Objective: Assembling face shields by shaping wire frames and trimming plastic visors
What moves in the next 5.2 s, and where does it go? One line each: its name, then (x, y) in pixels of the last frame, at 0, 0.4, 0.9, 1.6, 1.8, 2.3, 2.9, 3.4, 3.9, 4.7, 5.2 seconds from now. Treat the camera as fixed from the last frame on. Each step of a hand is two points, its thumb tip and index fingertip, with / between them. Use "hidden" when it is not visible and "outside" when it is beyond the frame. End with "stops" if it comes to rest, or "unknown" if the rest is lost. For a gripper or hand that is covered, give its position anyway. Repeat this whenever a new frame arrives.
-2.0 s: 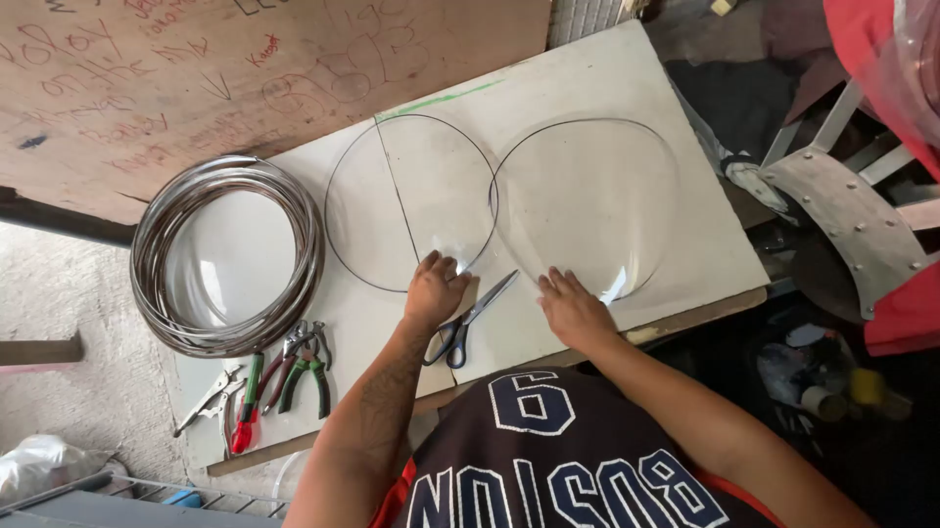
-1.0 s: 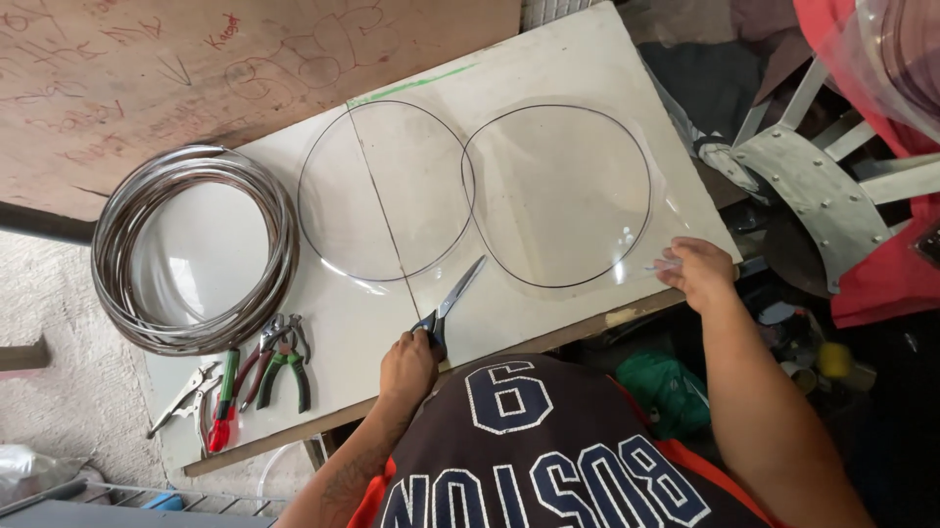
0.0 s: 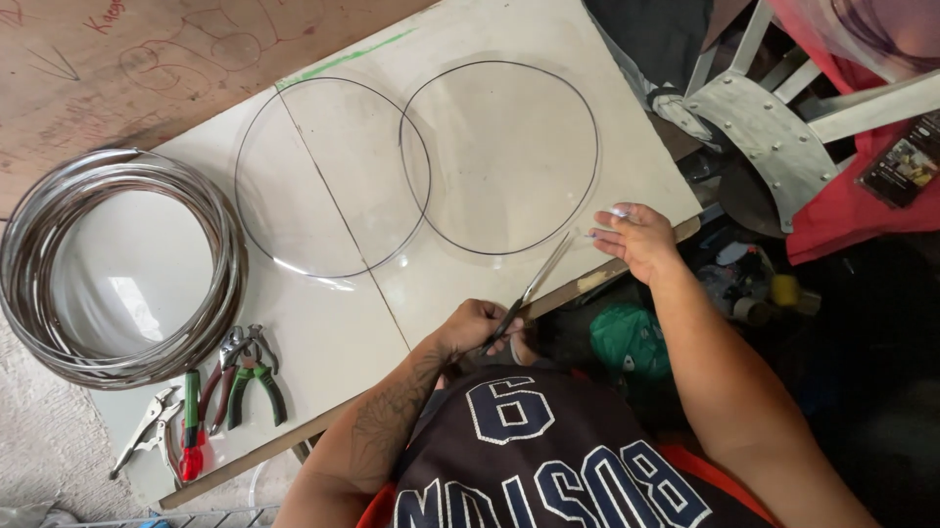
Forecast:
black-handled scissors: (520, 302) (520, 300) (519, 299) (520, 294) (521, 290) (522, 285) (527, 280) (533, 272) (539, 275) (427, 294) (375, 301)
round clear visor with black outline: (499, 157) (489, 163) (481, 164) (475, 167) (469, 170) (459, 178) (456, 179) (456, 179) (453, 180) (453, 180) (462, 178)
left hand: (526, 326)/(510, 332) (520, 330)/(504, 333) (515, 330)/(502, 333) (516, 324)/(504, 327) (518, 319)/(506, 324) (524, 313)/(510, 318) (530, 301)/(518, 314) (523, 296)/(526, 309) (534, 303)/(528, 308) (434, 339)/(421, 345) (390, 339)/(378, 360)
right hand: (612, 217)/(616, 208) (602, 222)/(606, 213) (600, 226)/(601, 216) (590, 235)/(588, 228) (584, 241)/(582, 235) (568, 254)/(566, 246) (555, 270)/(552, 262) (552, 274)/(550, 267) (563, 298)/(561, 291) (627, 59)/(629, 77) (538, 164)/(533, 169)

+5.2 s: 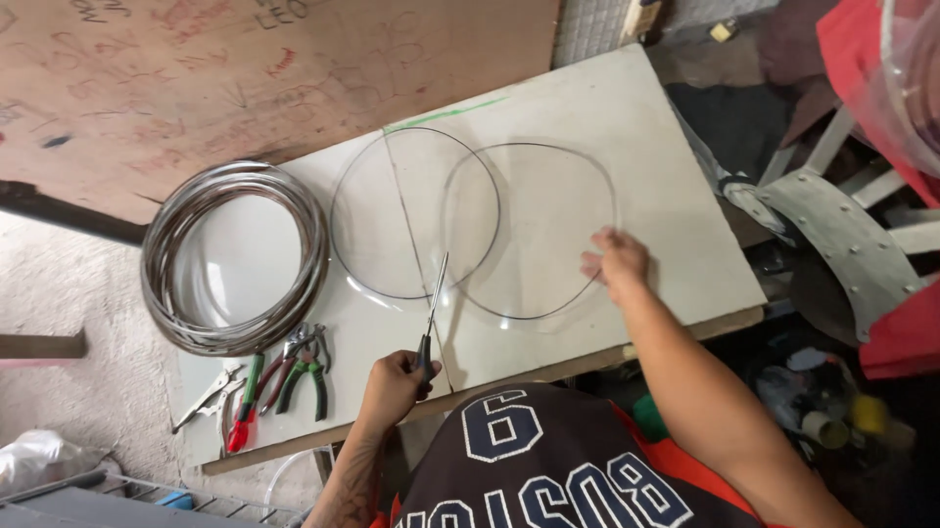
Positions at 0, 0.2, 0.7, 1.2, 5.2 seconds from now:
black-handled scissors: (430, 326) (382, 330) (315, 390) (434, 323) hidden
round clear visor with black outline: (530, 230) (585, 95) (419, 216) stops
left hand: (437, 362)/(423, 379) (398, 360)/(393, 367) (343, 416)/(343, 422) (443, 361)/(435, 364) unknown
right hand: (604, 229)/(598, 233) (600, 166)/(609, 136) (439, 306)/(433, 278) (517, 251)/(518, 222) (728, 78)/(734, 67)

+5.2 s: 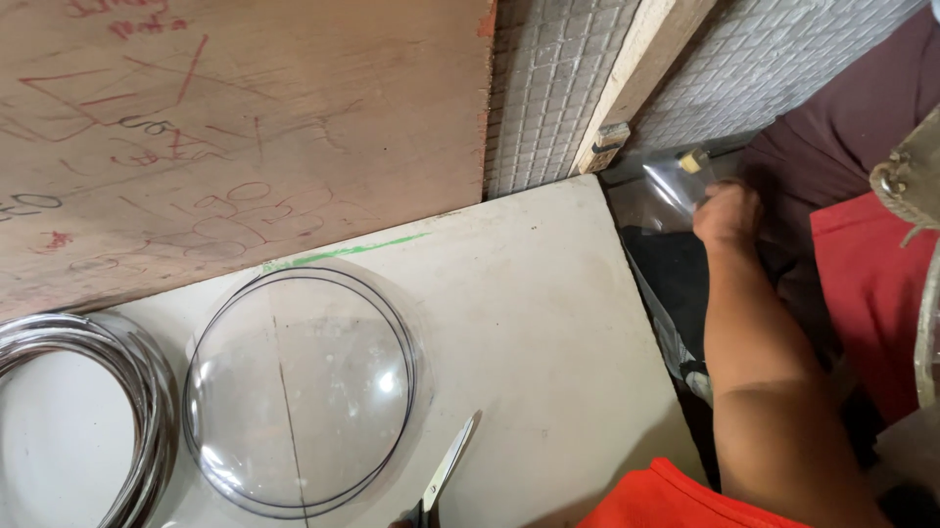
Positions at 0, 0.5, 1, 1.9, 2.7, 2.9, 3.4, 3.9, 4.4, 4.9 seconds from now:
black-handled scissors: hidden (439, 464) outside outside (239, 502) outside outside outside outside outside
round clear visor with black outline: (304, 387) (304, 387) (304, 387) (346, 368) (328, 390) stops
clear plastic sheet with black circle and blue mark: hidden hidden hidden hidden hidden hidden outside outside outside (523, 475)
clear plastic offcut: (676, 182) (615, 250) outside (22, 514) hidden hidden hidden hidden hidden hidden
right hand: (696, 205)/(703, 192) (641, 253)/(648, 252) (52, 500)/(70, 467) (354, 527)/(354, 475) outside (843, 485)/outside outside outside outside outside

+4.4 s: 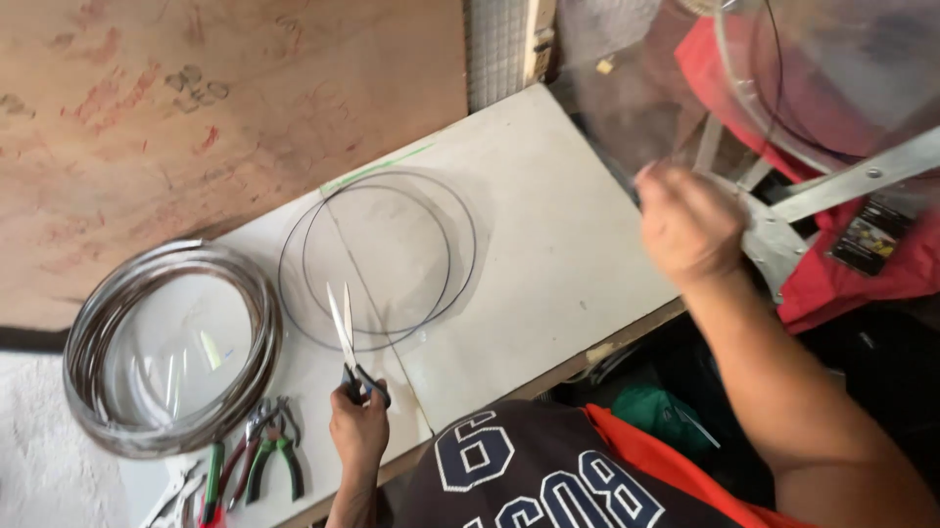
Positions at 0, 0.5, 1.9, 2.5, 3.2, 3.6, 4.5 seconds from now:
black-handled scissors: (351, 358) (351, 364) (401, 314) (390, 320) (349, 348) (311, 388) (282, 428)
clear plastic sheet with black circle and blue mark: (668, 81) (541, 267) (573, 215) (556, 221) (506, 229) (451, 252) (403, 260)
left hand: (377, 383)/(360, 390) (380, 390)/(356, 397) (418, 346)/(407, 354) (407, 351)/(401, 359) (370, 379)/(365, 382) (334, 421)/(332, 419) (306, 459)/(306, 457)
right hand: (653, 178)/(641, 182) (528, 383)/(534, 356) (677, 248)/(679, 236) (664, 253)/(663, 239) (612, 242)/(608, 226) (543, 242)/(539, 230) (498, 257)/(491, 244)

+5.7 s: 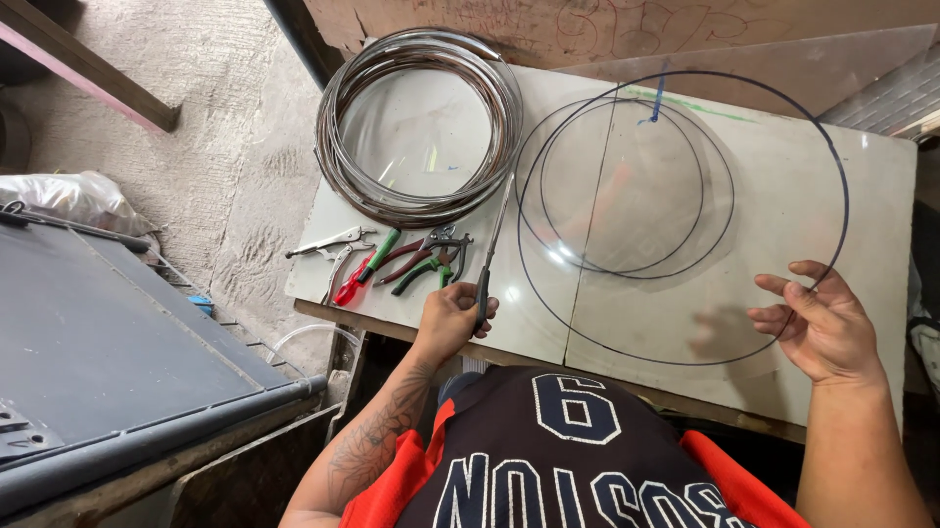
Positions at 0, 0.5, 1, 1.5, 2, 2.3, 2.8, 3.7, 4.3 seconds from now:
black-handled scissors: (489, 261) (480, 251) (475, 244) (460, 237) (441, 228) (432, 220) (416, 201) (414, 151) (418, 148)
clear plastic sheet with black circle and blue mark: (681, 217) (672, 207) (659, 203) (646, 216) (641, 203) (632, 191) (609, 164) (614, 112) (635, 195)
left hand: (495, 303)/(488, 300) (485, 294)/(480, 288) (480, 285)/(475, 283) (467, 280)/(459, 276) (448, 275)/(441, 269) (434, 265)/(434, 257) (425, 236)/(422, 233) (424, 172)/(420, 184) (449, 186)/(420, 178)
right hand: (787, 289)/(793, 269) (782, 265)/(787, 245) (771, 249)/(777, 230) (767, 236)/(766, 222) (767, 200)/(761, 186) (758, 169)/(747, 156) (724, 119)/(717, 112) (714, 58)/(710, 49) (751, 146)/(743, 135)

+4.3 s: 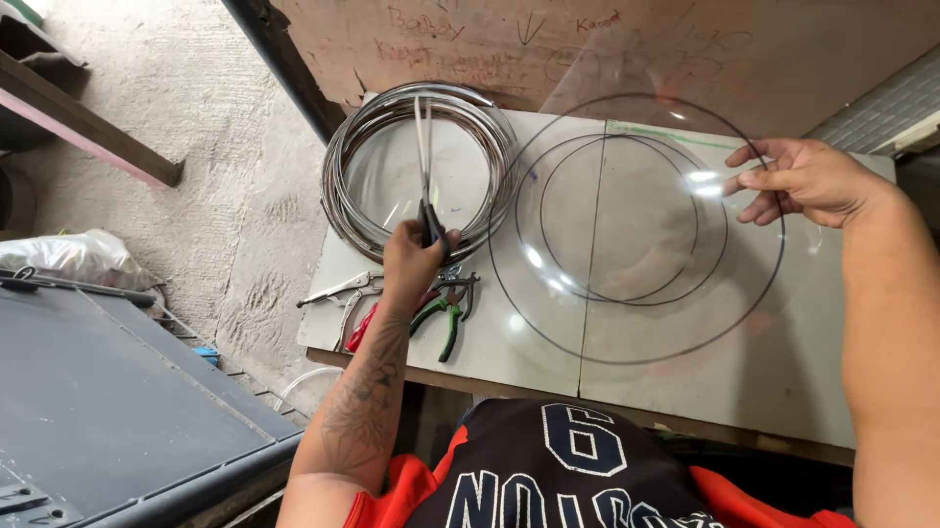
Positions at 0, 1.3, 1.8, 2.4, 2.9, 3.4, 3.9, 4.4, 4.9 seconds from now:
black-handled scissors: (427, 198) (460, 128) (508, 244) (637, 285) (725, 314) (705, 280) (586, 254) (509, 239) (482, 239)
clear plastic sheet with black circle and blue mark: (636, 227) (596, 170) (791, 163) outside outside outside (826, 179) (709, 146) (670, 137)
left hand: (459, 232)/(430, 225) (521, 163)/(498, 164) (528, 273)/(516, 278) (644, 320)/(623, 324) (725, 351)/(697, 353) (706, 319)/(687, 323) (597, 289)/(582, 294) (527, 272)/(521, 280) (500, 269)/(493, 279)
right hand: (742, 177)/(732, 168) (655, 272)/(657, 274) (876, 257)/(902, 262) outside outside outside (826, 312)/(859, 310) (741, 269)/(767, 264) (726, 240)/(748, 231)

